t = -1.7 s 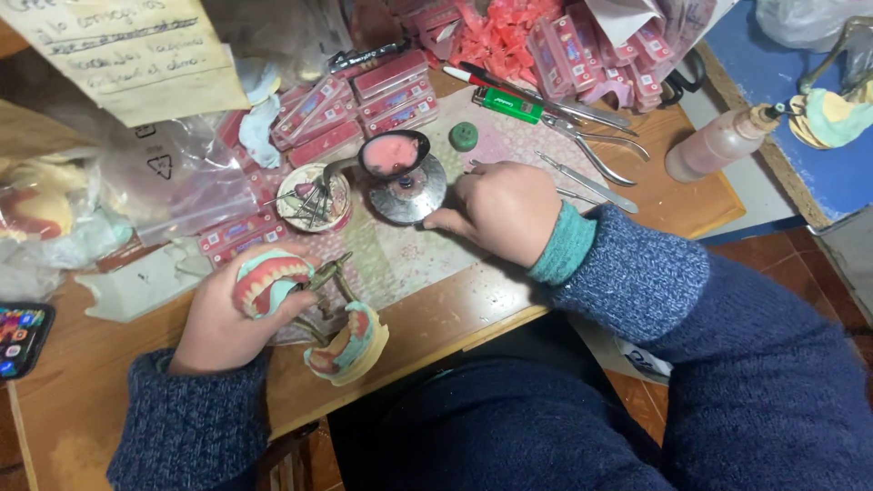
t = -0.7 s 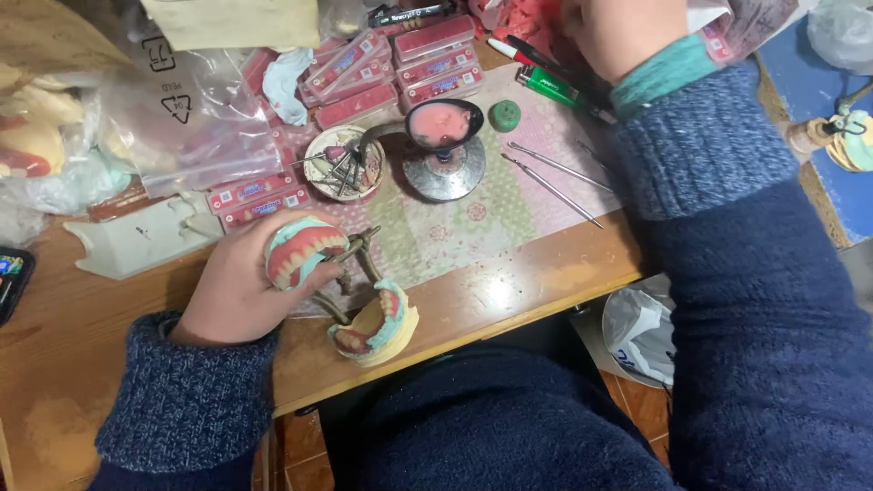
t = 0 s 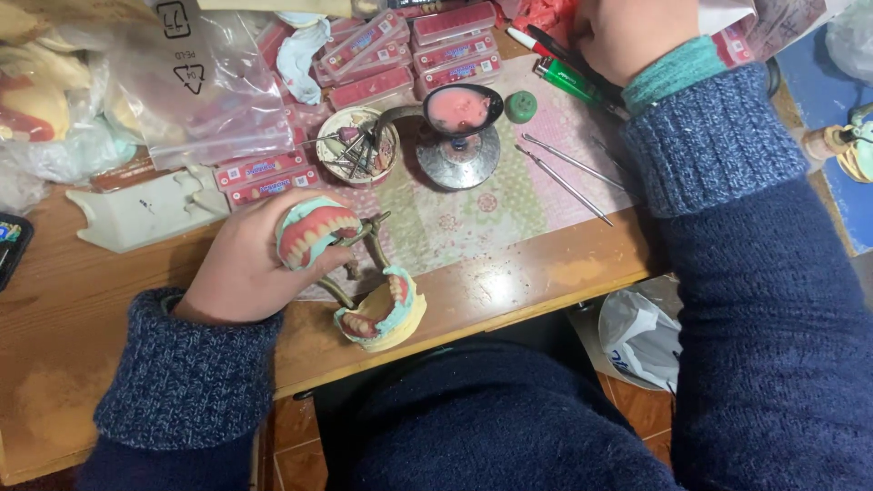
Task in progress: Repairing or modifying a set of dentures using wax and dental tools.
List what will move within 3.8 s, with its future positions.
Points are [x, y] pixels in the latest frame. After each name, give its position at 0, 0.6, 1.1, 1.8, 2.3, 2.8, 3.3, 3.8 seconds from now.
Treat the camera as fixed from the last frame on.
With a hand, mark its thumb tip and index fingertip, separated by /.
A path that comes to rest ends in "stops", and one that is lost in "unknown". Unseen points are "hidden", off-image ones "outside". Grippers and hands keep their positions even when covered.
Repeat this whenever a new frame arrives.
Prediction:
hinged dental articulator with denture models: [349, 267] [351, 268] [351, 270] [345, 276] [351, 282] [343, 271] [340, 250] [347, 247]
small piece of red wax: hidden hidden hidden [463, 107] [442, 145] stops
metal wax spatula: [565, 185] [565, 185] [565, 185] [565, 185] [565, 185] [572, 201] [554, 202] [543, 176]
left hand: [348, 255]/[328, 208] [351, 258]/[335, 208] [351, 263]/[334, 209] [346, 271]/[332, 215] [349, 271]/[335, 225] [336, 249]/[318, 212] [328, 222]/[307, 195] [332, 218]/[325, 193]
right hand: [591, 42]/[589, 35] [540, 26]/[540, 13] [536, 39]/[531, 19] [497, 88]/[501, 86] [592, 92]/[573, 91] [585, 237]/[580, 225] [539, 222]/[524, 212] [553, 166]/[516, 166]

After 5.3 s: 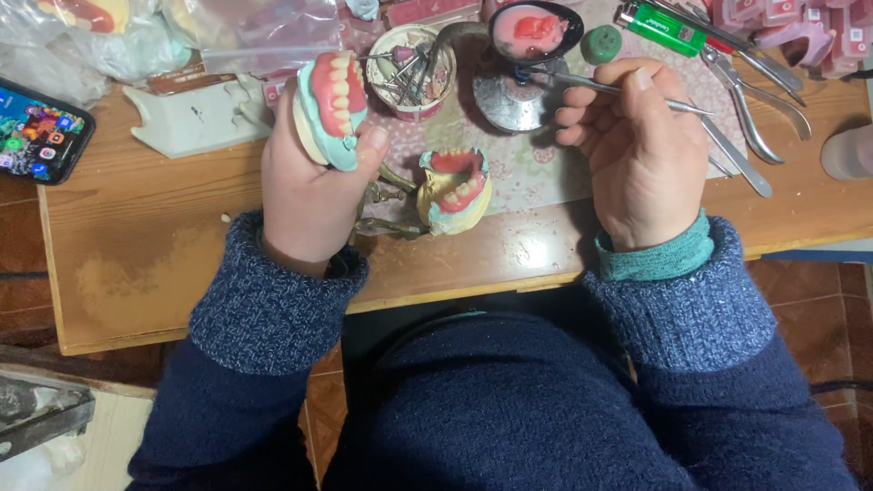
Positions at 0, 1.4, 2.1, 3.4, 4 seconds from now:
metal wax spatula: [622, 93] [630, 90] [630, 91] [644, 81] [641, 85]
right hand: [649, 73]/[612, 74] [655, 74]/[617, 71] [653, 75]/[616, 72] [675, 70]/[641, 71] [663, 66]/[634, 73]

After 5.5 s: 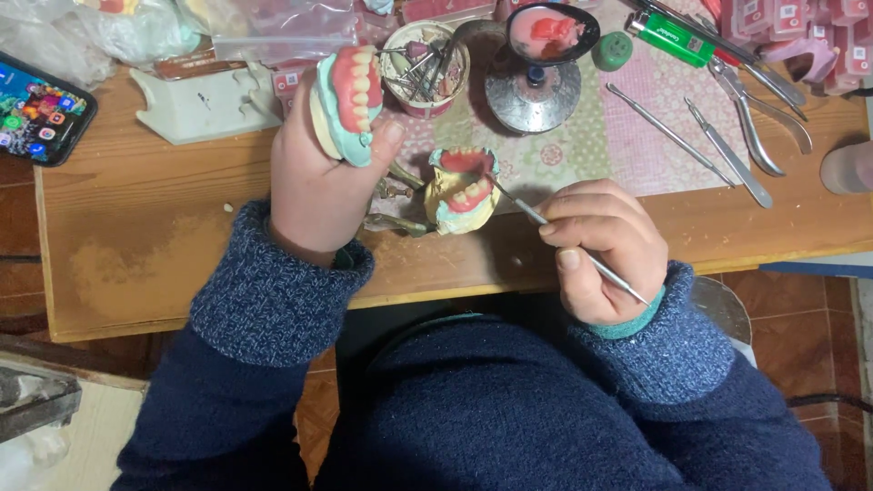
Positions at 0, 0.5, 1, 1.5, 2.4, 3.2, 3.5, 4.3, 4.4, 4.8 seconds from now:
hinged dental articulator with denture models: [400, 164] [400, 164] [400, 161] [400, 161] [400, 159] [401, 163] [407, 167] [387, 184] [388, 178] [389, 175]
metal wax spatula: [566, 240] [557, 248] [553, 260] [548, 262] [704, 133] [673, 86] [625, 131] [616, 149] stops
left hand: [395, 127]/[362, 70] [395, 128]/[361, 70] [392, 127]/[360, 67] [394, 125]/[359, 67] [397, 124]/[362, 63] [390, 127]/[372, 78] [400, 134]/[380, 81] [398, 148]/[372, 97] [397, 148]/[366, 88] [382, 160]/[323, 76]
right hand: [565, 241]/[560, 232] [547, 249]/[544, 239] [543, 253]/[538, 246] [536, 255]/[533, 248] [705, 124]/[694, 108] [672, 137]/[674, 107] [631, 138]/[630, 123] [441, 283]/[429, 172] [436, 283]/[434, 170] [431, 280]/[441, 169]

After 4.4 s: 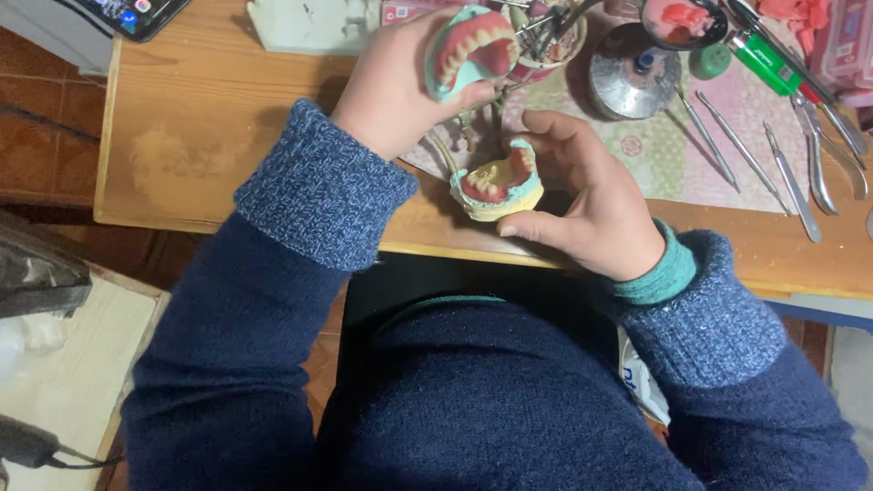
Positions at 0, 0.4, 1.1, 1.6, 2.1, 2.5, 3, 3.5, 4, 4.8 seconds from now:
small artificial tooth: hidden hidden [316, 122] hidden hidden hidden hidden hidden [485, 180] [479, 181]
left hand: [497, 95]/[488, 27] [480, 102]/outside [308, 111]/[305, 114] [344, 118]/[332, 124] [481, 163]/[483, 154] [483, 173]/[485, 165] [483, 175]/[485, 169] [484, 178]/[485, 171] [478, 193]/[487, 168] [482, 193]/[482, 177]
right hand: [505, 231]/[529, 122] [500, 227]/[533, 126] [499, 219]/[538, 122] [495, 222]/[537, 125] [489, 222]/[529, 124] [489, 224]/[528, 125] stops

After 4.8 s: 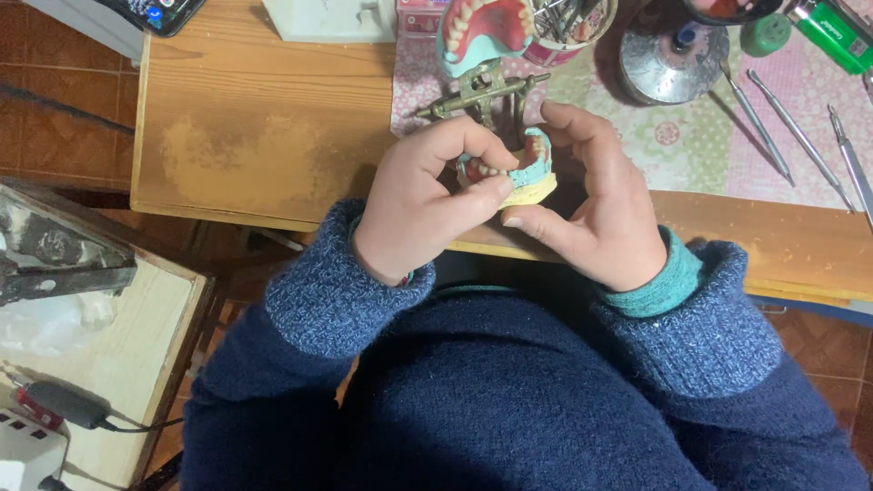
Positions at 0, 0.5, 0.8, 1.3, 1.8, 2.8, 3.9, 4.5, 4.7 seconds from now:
left hand: [505, 187]/[505, 169] [481, 183]/[497, 151] [491, 174]/[499, 156] [498, 174]/[499, 165] [500, 174]/[499, 169] [493, 184]/[498, 165] [488, 188]/[501, 169] [492, 183]/[498, 173] [494, 183]/[496, 172]
right hand: [505, 220]/[551, 109] [510, 219]/[557, 113] [512, 198]/[540, 138] [510, 191]/[532, 151] [508, 193]/[530, 151] [501, 195]/[528, 148] stops

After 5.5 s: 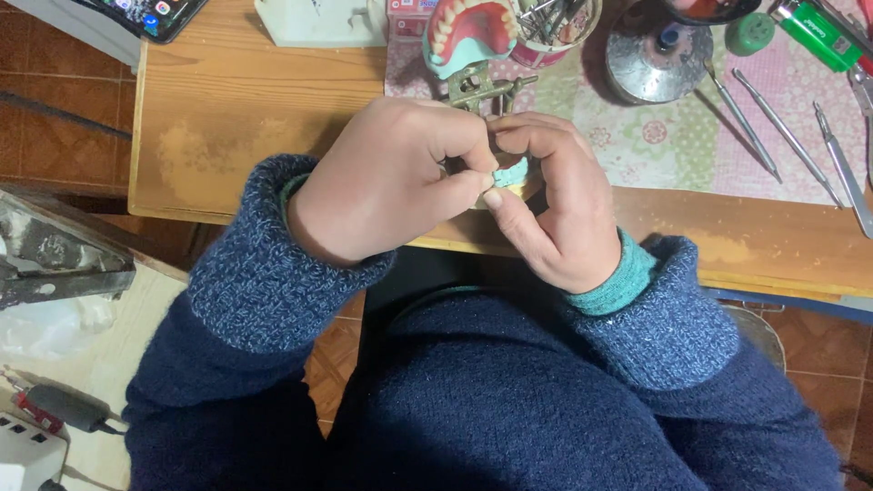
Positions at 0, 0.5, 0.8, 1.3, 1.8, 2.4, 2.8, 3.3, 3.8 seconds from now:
hinged dental articulator with denture models: [480, 100] [479, 99] [480, 99] [482, 100] [481, 98] [486, 97] [486, 105] [506, 157] [499, 163]
left hand: [481, 177]/[477, 177] [477, 176]/[482, 163] [462, 169]/[477, 152] [477, 173]/[479, 161] [484, 177]/[483, 158] [369, 35]/[371, 24] [444, 5]/outside [502, 182]/[519, 83] [521, 212]/[518, 100]
right hand: [487, 193]/[510, 141] [487, 191]/[510, 131] [488, 191]/[511, 129] [488, 192]/[511, 129] [487, 193]/[513, 123] [480, 217]/[534, 96] [479, 221]/[558, 77] [488, 226]/[530, 92] [492, 236]/[525, 101]

